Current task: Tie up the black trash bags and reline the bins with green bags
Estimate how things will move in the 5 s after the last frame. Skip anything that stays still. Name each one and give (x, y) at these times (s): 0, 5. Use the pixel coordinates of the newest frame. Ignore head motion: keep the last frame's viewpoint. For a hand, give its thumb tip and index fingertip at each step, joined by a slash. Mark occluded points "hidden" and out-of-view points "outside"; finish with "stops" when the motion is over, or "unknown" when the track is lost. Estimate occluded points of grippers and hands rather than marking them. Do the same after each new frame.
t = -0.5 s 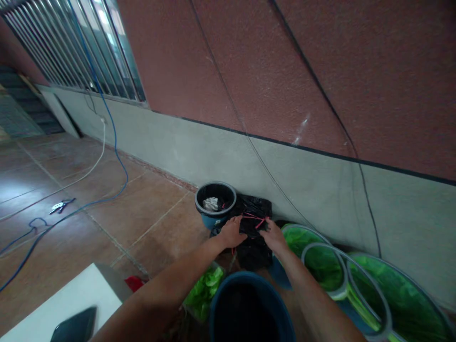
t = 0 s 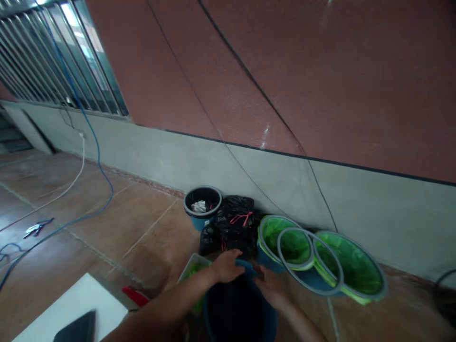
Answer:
blue plastic bin: (240, 304) outside
left hand: (243, 270)/(244, 258) (214, 241)/(217, 247)

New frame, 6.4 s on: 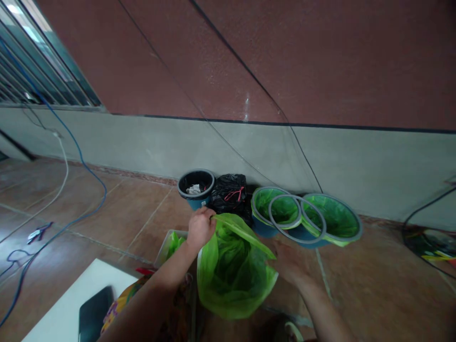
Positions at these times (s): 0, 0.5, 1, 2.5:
green trash bag: (234, 266) (242, 269) (251, 267) (247, 249)
left hand: (212, 220)/(215, 218) (223, 231)/(232, 226) (210, 222)/(215, 212) (196, 219)/(201, 205)

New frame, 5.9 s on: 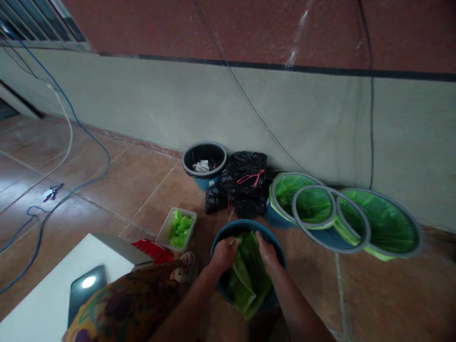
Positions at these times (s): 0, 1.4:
left hand: (236, 241)/(241, 246) (252, 237)/(251, 240)
right hand: (256, 235)/(251, 242) (283, 253)/(281, 256)

